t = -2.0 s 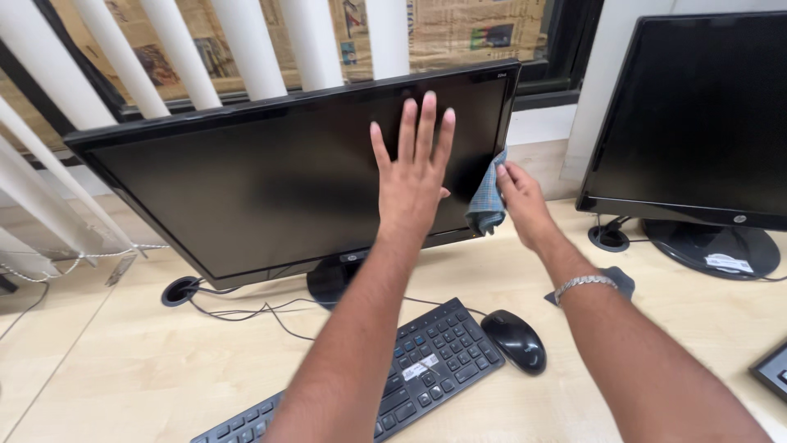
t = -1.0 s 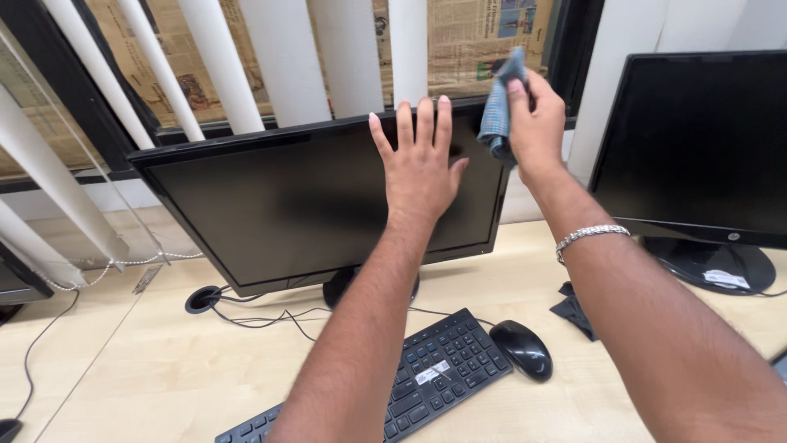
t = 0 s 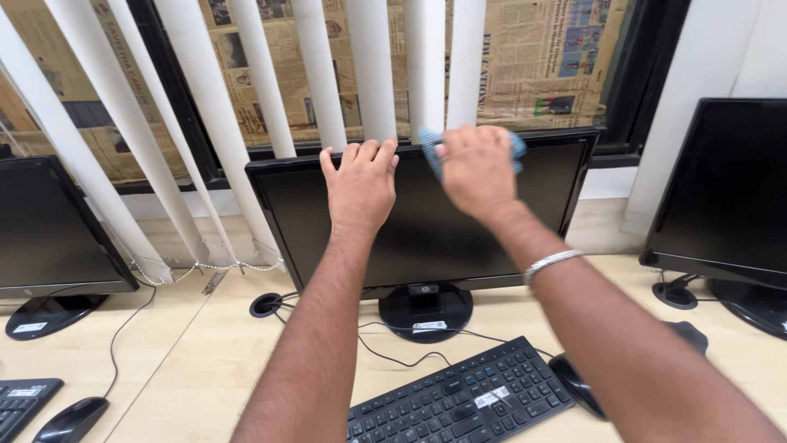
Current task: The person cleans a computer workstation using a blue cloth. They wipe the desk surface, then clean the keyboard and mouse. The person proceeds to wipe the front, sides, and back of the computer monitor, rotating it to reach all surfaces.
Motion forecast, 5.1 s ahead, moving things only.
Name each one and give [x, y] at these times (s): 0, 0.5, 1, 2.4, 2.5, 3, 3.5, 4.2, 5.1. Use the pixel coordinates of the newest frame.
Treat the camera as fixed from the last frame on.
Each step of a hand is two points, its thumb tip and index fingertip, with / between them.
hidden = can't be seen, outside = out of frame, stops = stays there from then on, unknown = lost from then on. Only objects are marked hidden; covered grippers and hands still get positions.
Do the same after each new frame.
blue checked cloth: [473, 145] [455, 151] [402, 155] [286, 167] [285, 164] [296, 193] [314, 248] [299, 208] [334, 202]
left hand: [393, 159]/[389, 143] [341, 161]/[336, 155] [305, 166]/[302, 151] [266, 161]/[266, 153] [267, 164]/[274, 160] [282, 195]/[281, 185] [309, 246]/[304, 229] [292, 211]/[277, 195] [329, 219]/[316, 216]
right hand: [440, 147]/[445, 140] [400, 147]/[415, 145] [362, 166]/[366, 148] [329, 215]/[318, 155] [328, 220]/[315, 154] [346, 252]/[313, 200] [344, 253]/[313, 208] [323, 240]/[311, 202] [349, 202]/[358, 173]

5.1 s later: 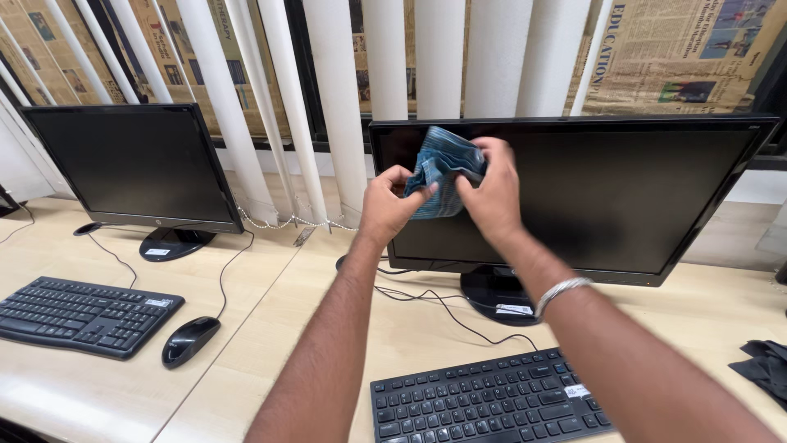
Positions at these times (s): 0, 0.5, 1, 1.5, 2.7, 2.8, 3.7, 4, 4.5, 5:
blue checked cloth: [443, 172] [448, 159] [445, 155] [442, 159] [457, 224] [481, 181] [517, 218] [590, 161] [526, 178] [616, 159]
left hand: [434, 189]/[420, 185] [399, 169]/[400, 152] [363, 147]/[377, 135] [379, 155]/[373, 141] [391, 207]/[382, 203] [402, 201]/[375, 192] [478, 247]/[461, 177] [499, 235]/[488, 162] [510, 223]/[496, 137] [525, 220]/[510, 138]
right hand: [459, 173]/[474, 145] [459, 196]/[466, 143] [419, 190]/[421, 147] [426, 199]/[422, 158] [465, 254]/[445, 240] [475, 216]/[463, 194] [527, 258]/[503, 230] [544, 205]/[552, 165] [518, 215]/[515, 178] [574, 193]/[593, 151]

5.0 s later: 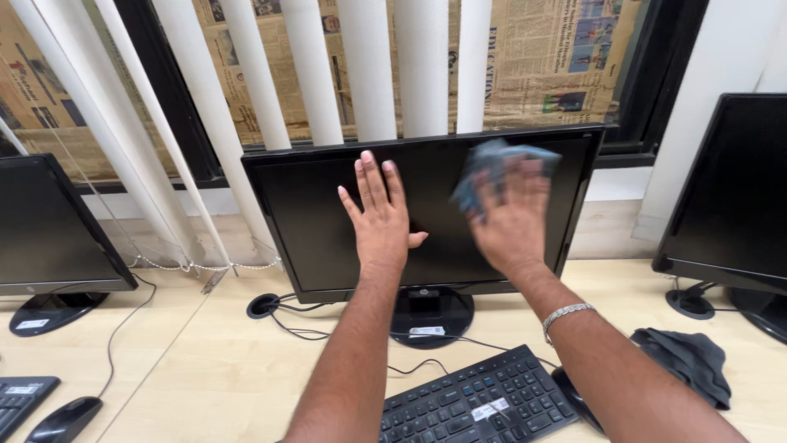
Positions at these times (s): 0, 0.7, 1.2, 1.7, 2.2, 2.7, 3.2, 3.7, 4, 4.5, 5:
blue checked cloth: [498, 170] [481, 189] [545, 188] [489, 221] [475, 255] [557, 213] [586, 249] [608, 328] [596, 377] [519, 440] outside
black HP monitor: [422, 219] [422, 219] [422, 219] [422, 219] [422, 219] [422, 219] [419, 232] [425, 295] [438, 347] [426, 411] [441, 432]
left hand: [427, 238]/[393, 159] [444, 241]/[437, 153] [431, 272]/[428, 196] [438, 279]/[425, 206] [440, 291]/[426, 221] [459, 296]/[428, 226] [499, 294]/[428, 229] [559, 329]/[463, 262] [579, 387]/[467, 291] [554, 439]/[441, 322] [507, 426]/[412, 323]
right hand: [467, 207]/[477, 164] [468, 229]/[473, 188] [488, 212]/[521, 175] [462, 258]/[464, 225] [471, 287]/[460, 251] [537, 222]/[571, 199] [570, 228]/[570, 236] [571, 307]/[580, 320] [548, 379]/[570, 370] outside/[507, 432] outside/[478, 429]

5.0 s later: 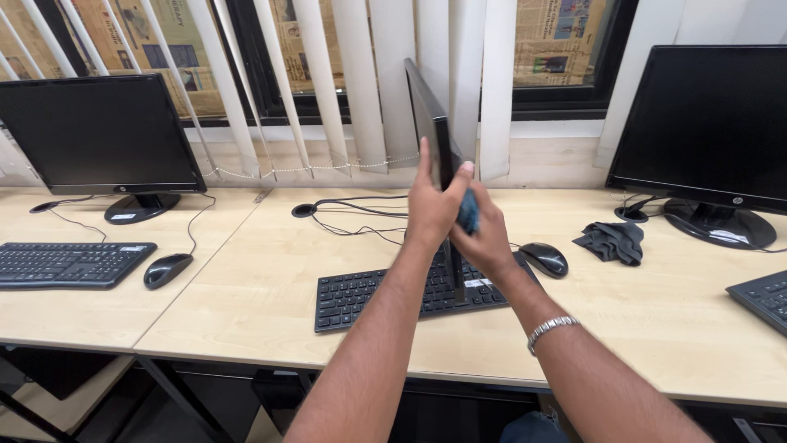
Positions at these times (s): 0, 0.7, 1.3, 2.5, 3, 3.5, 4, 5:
blue checked cloth: [469, 209] [458, 279] [433, 248] [364, 127] [337, 127] [350, 124] [327, 123] [383, 122]
black HP monitor: [437, 166] [441, 177] [395, 174] [385, 171] stops
left hand: [467, 167]/[424, 143] [445, 227]/[425, 189] [382, 214]/[381, 223] [301, 151]/[329, 170] [295, 129]/[321, 152] [285, 126]/[309, 141] [286, 122]/[318, 143] [330, 117]/[327, 135]
right hand: [442, 219]/[455, 191] [449, 246]/[435, 254] [435, 220]/[428, 242] [353, 152]/[355, 119] [333, 167]/[322, 132] [340, 149]/[342, 115] [324, 171]/[316, 130] [374, 146]/[377, 119]

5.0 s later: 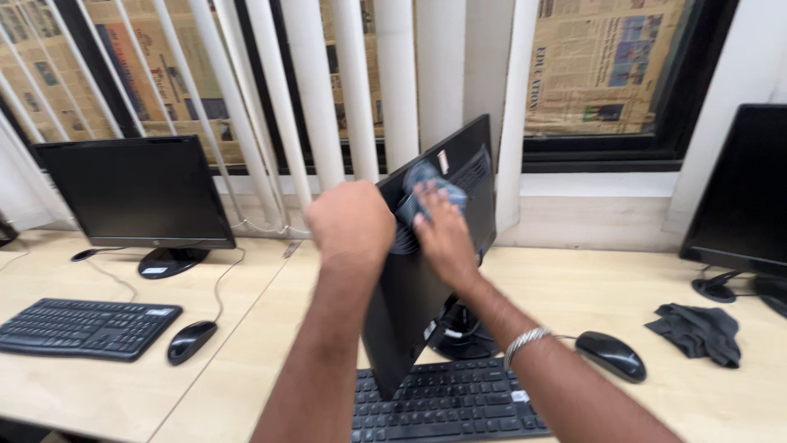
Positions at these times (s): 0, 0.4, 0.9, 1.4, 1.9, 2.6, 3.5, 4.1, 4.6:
blue checked cloth: [428, 191] [442, 187] [435, 186] [461, 175] [474, 156] [489, 147] [502, 224] [489, 161] [472, 170]
black HP monitor: [424, 246] [420, 241] [413, 223] [405, 221] [402, 227] [395, 230] [400, 232] [399, 228] [407, 224]
left hand: [371, 194]/[365, 212] [411, 171]/[382, 176] [394, 185]/[377, 153] [419, 213]/[407, 184] [458, 168]/[447, 132] [454, 169]/[447, 133] [474, 203]/[476, 166] [472, 209]/[475, 173] [435, 229]/[437, 193]
right hand: [417, 219]/[421, 186] [431, 209]/[434, 182] [427, 216]/[425, 187] [446, 189]/[456, 168] [458, 186]/[459, 160] [480, 162]/[489, 142] [500, 207]/[490, 218] [480, 182]/[487, 163] [458, 185]/[463, 168]

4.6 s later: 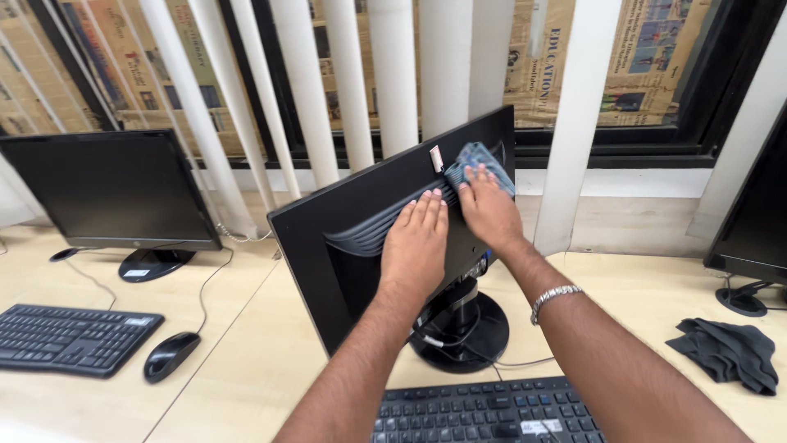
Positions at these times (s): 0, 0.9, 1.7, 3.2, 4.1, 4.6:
blue checked cloth: [480, 169] [391, 219] [336, 256] [361, 345] [435, 323] [424, 286]
black HP monitor: [406, 234] [418, 232] [423, 231] [419, 230] [423, 230] [416, 226]
left hand: [437, 239]/[440, 198] [291, 261]/[284, 229] [266, 257]/[306, 227] [307, 309]/[354, 310] [321, 325]/[308, 310] [352, 301]/[297, 280]
right hand: [464, 186]/[469, 167] [370, 270]/[375, 221] [346, 320]/[323, 269] [348, 416]/[355, 352] [443, 333]/[452, 305] [416, 306]/[427, 272]

